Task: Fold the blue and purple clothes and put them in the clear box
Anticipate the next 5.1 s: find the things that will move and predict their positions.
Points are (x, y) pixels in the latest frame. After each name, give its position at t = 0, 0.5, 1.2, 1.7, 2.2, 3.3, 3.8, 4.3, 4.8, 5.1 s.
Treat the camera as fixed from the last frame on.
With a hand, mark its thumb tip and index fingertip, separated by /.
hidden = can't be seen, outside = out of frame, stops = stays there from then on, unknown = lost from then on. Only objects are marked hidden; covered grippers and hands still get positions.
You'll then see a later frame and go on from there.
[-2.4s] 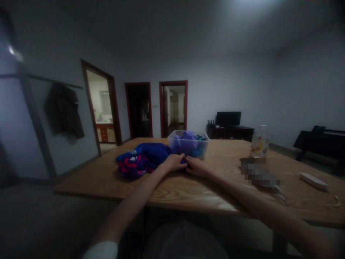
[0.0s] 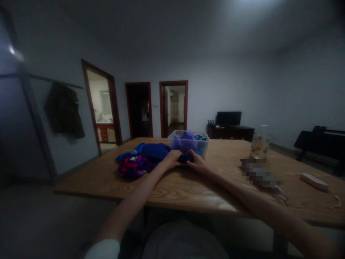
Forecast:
left hand: (185, 165)/(183, 157) (184, 164)/(184, 158) (186, 163)/(185, 157) (186, 164)/(185, 160) (185, 166)/(187, 162) (185, 166)/(186, 162) (184, 167)/(187, 161) (185, 165)/(187, 160) (180, 160)/(181, 157) (179, 158)/(181, 155)

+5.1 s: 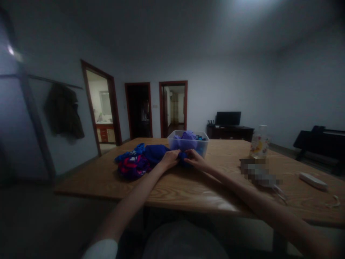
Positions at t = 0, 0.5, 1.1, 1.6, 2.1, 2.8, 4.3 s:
left hand: (179, 158)/(181, 155) (181, 162)/(183, 155) (189, 168)/(189, 152) (186, 165)/(186, 155) (185, 165)/(186, 156) (185, 167)/(186, 156) (186, 169)/(186, 159)
right hand: (185, 159)/(185, 154) (183, 161)/(184, 156) (185, 158)/(188, 155) (185, 162)/(186, 155) (186, 165)/(185, 155) (188, 166)/(185, 156) (187, 167)/(184, 156)

